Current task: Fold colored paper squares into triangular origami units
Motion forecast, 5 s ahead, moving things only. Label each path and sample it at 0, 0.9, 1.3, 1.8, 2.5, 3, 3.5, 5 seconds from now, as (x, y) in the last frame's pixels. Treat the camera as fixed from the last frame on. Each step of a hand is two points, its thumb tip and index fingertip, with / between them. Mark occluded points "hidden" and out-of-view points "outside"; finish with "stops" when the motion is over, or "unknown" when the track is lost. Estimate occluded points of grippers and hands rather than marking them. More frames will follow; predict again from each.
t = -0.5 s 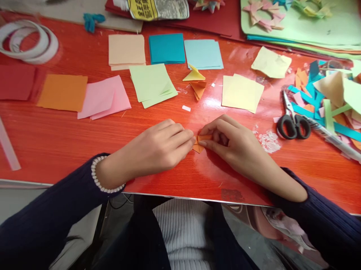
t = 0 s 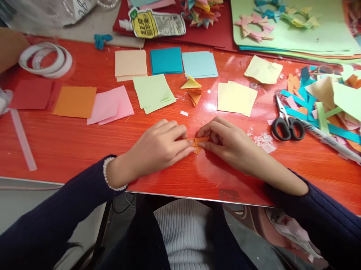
folded orange paper piece: (199, 143) (221, 115) (231, 121) (230, 123) (220, 118) (221, 122) (214, 122) (237, 129)
left hand: (192, 149)/(187, 144) (236, 112)/(216, 126) (249, 107)/(223, 122) (228, 126)/(244, 110) (221, 124)/(227, 110) (229, 126)/(223, 122) (224, 118)/(213, 121) (232, 125)/(227, 129)
right hand: (204, 142)/(200, 138) (233, 116)/(222, 121) (232, 125)/(219, 133) (236, 125)/(218, 129) (240, 117)/(226, 118) (236, 118)/(228, 123) (212, 133)/(205, 139) (232, 126)/(216, 122)

